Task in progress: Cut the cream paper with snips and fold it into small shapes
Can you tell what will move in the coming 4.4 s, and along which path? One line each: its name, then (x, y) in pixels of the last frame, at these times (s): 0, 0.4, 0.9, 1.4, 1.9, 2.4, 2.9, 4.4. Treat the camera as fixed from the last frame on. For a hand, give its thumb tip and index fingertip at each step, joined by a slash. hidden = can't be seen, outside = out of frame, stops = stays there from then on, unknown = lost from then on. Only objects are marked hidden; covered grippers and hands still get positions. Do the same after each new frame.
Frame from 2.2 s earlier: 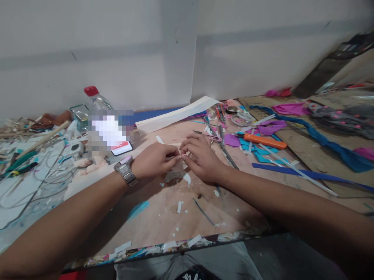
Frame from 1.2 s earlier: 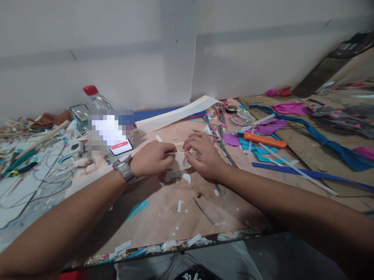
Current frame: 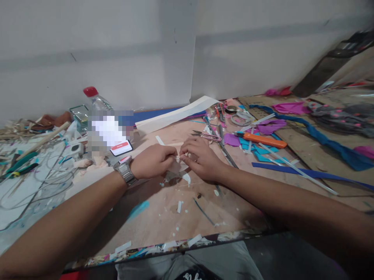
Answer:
left hand: (173, 157)/(174, 163) (170, 156)/(172, 162) (168, 155)/(171, 160) (165, 156)/(170, 160) (175, 161)/(175, 166) (178, 162)/(173, 167) (181, 161)/(175, 167) (182, 161)/(178, 165)

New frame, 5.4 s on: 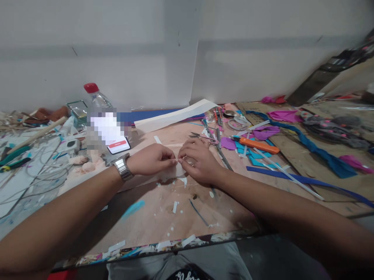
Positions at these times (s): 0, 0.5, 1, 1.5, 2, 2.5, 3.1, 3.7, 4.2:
cream paper strip: (173, 170) (165, 175) (164, 175) (163, 176) (164, 174) (165, 173) (173, 173) (175, 168) (174, 168)
left hand: (180, 162)/(171, 168) (172, 161)/(171, 168) (168, 161)/(171, 167) (169, 161)/(171, 167) (172, 159)/(170, 166) (174, 159)/(171, 166) stops

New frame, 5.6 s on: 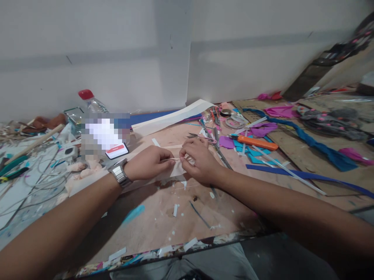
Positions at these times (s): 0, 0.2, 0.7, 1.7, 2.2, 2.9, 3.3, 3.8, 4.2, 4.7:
cream paper strip: (175, 169) (170, 173) (164, 176) (162, 177) (161, 177) (163, 176) (173, 171) stops
right hand: (182, 159)/(181, 160) (179, 160)/(179, 162) (177, 162)/(177, 164) (177, 162)/(177, 164) (178, 162)/(174, 164) (178, 160)/(176, 162) stops

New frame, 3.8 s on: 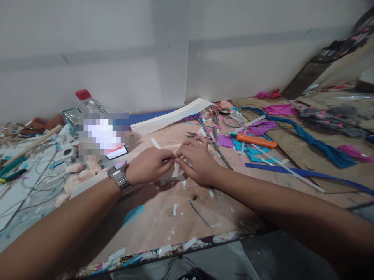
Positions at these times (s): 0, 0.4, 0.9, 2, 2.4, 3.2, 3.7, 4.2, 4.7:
left hand: (174, 161)/(170, 166) (176, 161)/(171, 166) (176, 163)/(170, 167) (176, 160)/(170, 167) (175, 163)/(173, 168) (174, 161)/(172, 166) (166, 161)/(169, 165) stops

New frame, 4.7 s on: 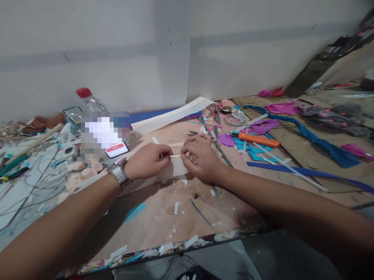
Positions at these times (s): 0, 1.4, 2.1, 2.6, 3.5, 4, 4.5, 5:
cream paper strip: (175, 166) (165, 175) (164, 175) (164, 175) (176, 169) stops
left hand: (166, 158)/(171, 161) (169, 163)/(169, 170) (172, 160)/(169, 167) (174, 157)/(168, 166) (176, 160)/(173, 165) (176, 158)/(173, 162) (173, 159)/(174, 162) (169, 160)/(168, 166)
right hand: (183, 156)/(183, 158) (178, 159)/(177, 161) (179, 159)/(176, 163) (178, 159)/(178, 162) (181, 159)/(181, 160) stops

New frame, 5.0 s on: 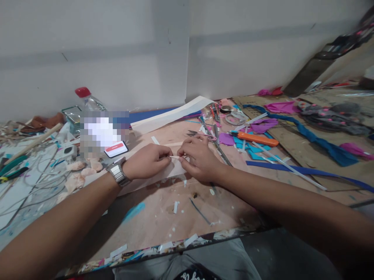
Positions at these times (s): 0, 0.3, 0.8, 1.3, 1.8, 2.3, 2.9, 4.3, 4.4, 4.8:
cream paper strip: (174, 167) (172, 169) (165, 174) (164, 174) (166, 173) (175, 170) (176, 168) (161, 176) (161, 176) (166, 173)
left hand: (168, 159)/(167, 165) (168, 160)/(167, 166) (172, 162)/(170, 167) (174, 160)/(168, 166) (173, 159)/(170, 165) (178, 159)/(174, 165) (178, 158)/(173, 164) (172, 159)/(173, 167) stops

